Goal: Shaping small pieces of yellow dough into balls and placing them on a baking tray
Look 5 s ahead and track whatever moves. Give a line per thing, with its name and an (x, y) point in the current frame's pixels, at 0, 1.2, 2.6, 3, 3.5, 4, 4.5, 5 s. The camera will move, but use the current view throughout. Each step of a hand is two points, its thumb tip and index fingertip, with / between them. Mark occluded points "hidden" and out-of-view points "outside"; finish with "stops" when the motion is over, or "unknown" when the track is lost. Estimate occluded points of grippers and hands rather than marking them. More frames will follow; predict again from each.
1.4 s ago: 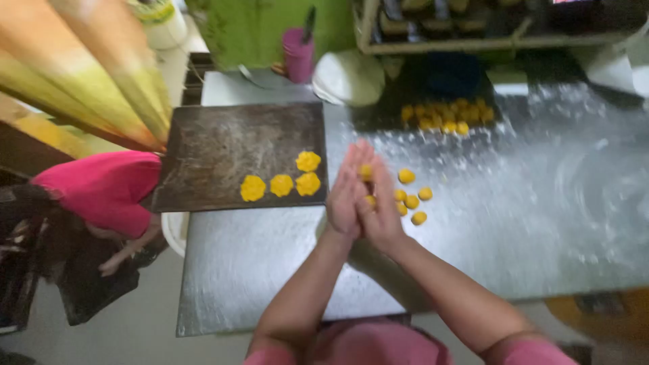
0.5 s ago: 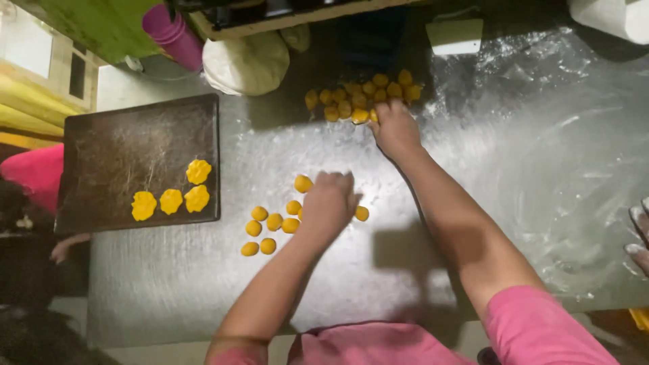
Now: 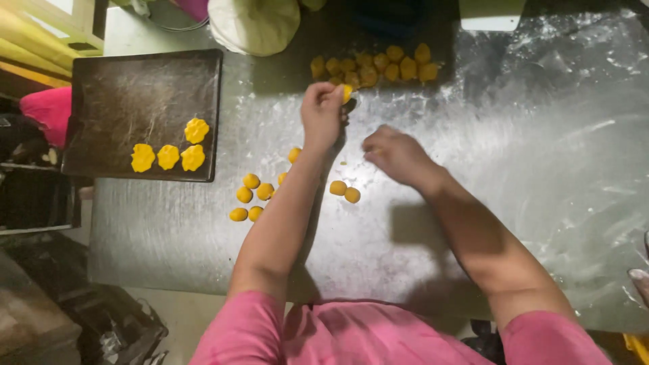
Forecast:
yellow dough piece: (346, 93) (236, 252) outside (167, 336) (248, 316) (256, 279) (262, 250) (262, 250)
yellow dough piece: hidden (354, 147) outside hidden hidden hidden hidden hidden
yellow dough piece: hidden hidden hidden hidden hidden (412, 101) (437, 83) (356, 223)
left hand: (340, 88)/(334, 88) (215, 229)/(219, 253) outside/(193, 282) (125, 337)/(135, 270) (237, 266)/(268, 253) (289, 273)/(281, 241) (316, 264)/(295, 234) (305, 234)/(303, 216)
right hand: (366, 155)/(363, 147) (349, 151)/(354, 140) outside outside outside/(172, 325) (378, 156)/(390, 127) (436, 92)/(432, 67) (341, 215)/(347, 202)

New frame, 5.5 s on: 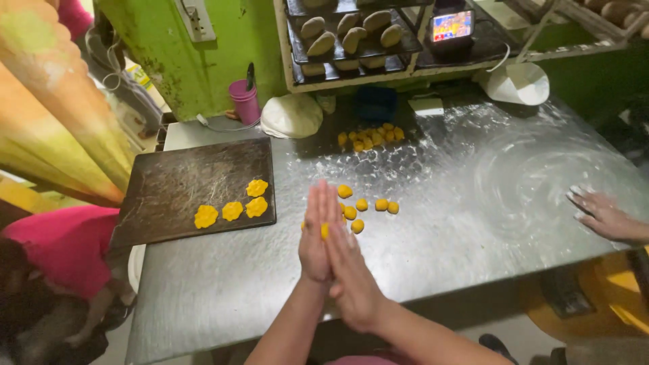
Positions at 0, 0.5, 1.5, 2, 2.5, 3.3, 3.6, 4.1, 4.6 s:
yellow dough piece: hidden hidden (396, 128) hidden hidden (363, 246) (381, 238) hidden hidden
left hand: (308, 214)/(310, 185) (358, 304)/(353, 215) (383, 212)/(372, 199) (363, 197)/(370, 195) (332, 226)/(341, 215) (358, 252)/(358, 222) (376, 211)/(367, 189) (363, 221)/(338, 206) (350, 209)/(354, 209)
right hand: (333, 295)/(325, 233) (333, 322)/(356, 221) (387, 144)/(386, 140) (372, 199)/(368, 197) (341, 264)/(333, 215) (366, 280)/(369, 209) (376, 239)/(375, 205) (376, 132)/(371, 131) (352, 223)/(350, 212)

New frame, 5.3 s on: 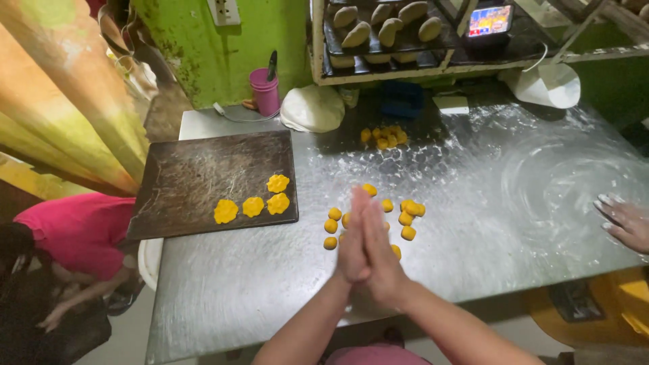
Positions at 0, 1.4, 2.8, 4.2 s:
yellow dough pieces: hidden (410, 140) (382, 258) hidden
left hand: (355, 216)/(357, 191) (395, 190)/(370, 177) (381, 227)/(378, 199) (355, 208)/(358, 202)
right hand: (353, 260)/(370, 212) (405, 144)/(404, 142) (393, 278)/(392, 219) (374, 223)/(370, 202)

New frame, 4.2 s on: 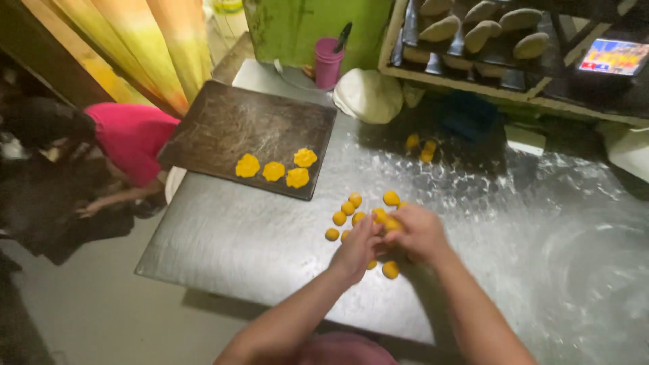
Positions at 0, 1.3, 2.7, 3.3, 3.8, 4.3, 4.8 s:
yellow dough piece: hidden hidden (273, 247) (273, 271) stops
yellow dough pieces: (386, 220) (425, 211) hidden hidden hidden hidden hidden
yellow dough piece: hidden hidden (316, 235) (328, 210) (388, 226) hidden hidden
left hand: (370, 217)/(376, 212) (415, 230)/(412, 198) (300, 224)/(308, 220) (355, 246)/(360, 209) (399, 250)/(388, 212) (340, 249)/(336, 210) (261, 229)/(289, 182)
right hand: (382, 239)/(388, 217) (443, 226)/(438, 183) (314, 243)/(314, 224) (329, 224)/(337, 198) (375, 231)/(406, 193) (348, 284)/(352, 233) (439, 275)/(459, 222)

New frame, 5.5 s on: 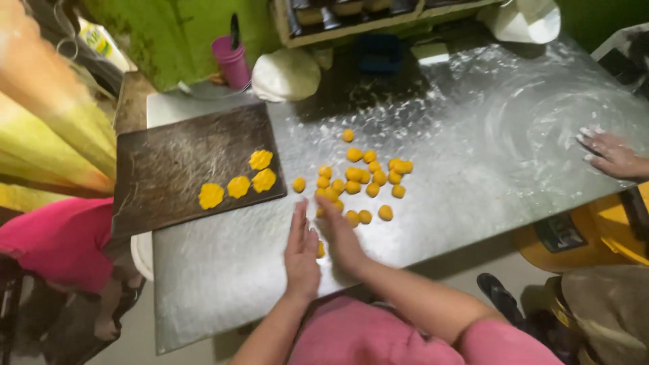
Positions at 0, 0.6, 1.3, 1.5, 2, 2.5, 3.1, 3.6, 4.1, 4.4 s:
yellow dough piece: (319, 248) (369, 245) (215, 310) (220, 292) (229, 256) (269, 260) (267, 253) (226, 253) (240, 247) (264, 247)
left hand: (303, 226)/(291, 204) (364, 255)/(345, 215) (227, 314)/(209, 264) (216, 312)/(217, 266) (203, 271)/(200, 269) (274, 263)/(261, 250) (276, 259)/(267, 246) (238, 263)/(234, 245) (251, 256)/(247, 238) (273, 255)/(262, 238)
right hand: (332, 222)/(316, 201) (369, 234)/(345, 199) (205, 343)/(203, 262) (218, 283)/(216, 221) (308, 285)/(310, 246) (297, 258)/(291, 251) (279, 252)/(276, 250) (235, 257)/(235, 251) (253, 256)/(254, 253) (277, 253)/(275, 250)

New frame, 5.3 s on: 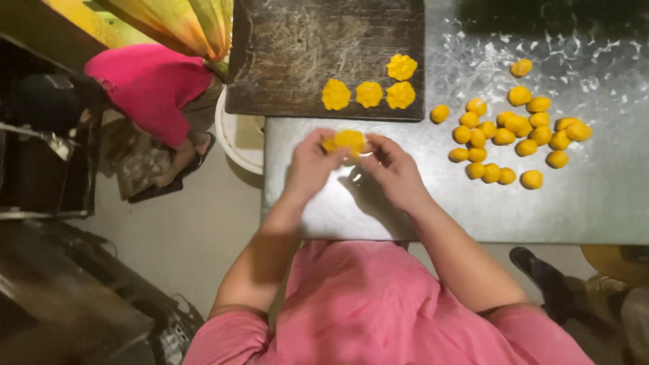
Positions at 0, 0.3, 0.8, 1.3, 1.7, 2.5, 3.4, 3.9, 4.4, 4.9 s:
yellow dough piece: (346, 141) (309, 92) stops
yellow dough piece: (440, 114) (440, 114) (440, 114) (450, 185) (435, 192) (413, 226) (457, 189) (410, 140) (372, 64) (389, 64)
left hand: (346, 149)/(336, 133) (309, 94)/(305, 79) (441, 107)/(437, 99) (461, 194)/(460, 175) (442, 207)/(437, 183) (419, 245)/(420, 213) (466, 201)/(457, 174) (413, 152)/(407, 130) (379, 56)/(373, 39) (469, 169)/(466, 153)
right hand: (363, 161)/(367, 147) (374, 187)/(379, 173) (468, 198)/(465, 188) (466, 191)/(465, 185) (449, 210)/(446, 198) (425, 240)/(425, 237) (480, 201)/(473, 192) (418, 154)/(420, 149) (456, 179)/(456, 169) (502, 183)/(501, 171)

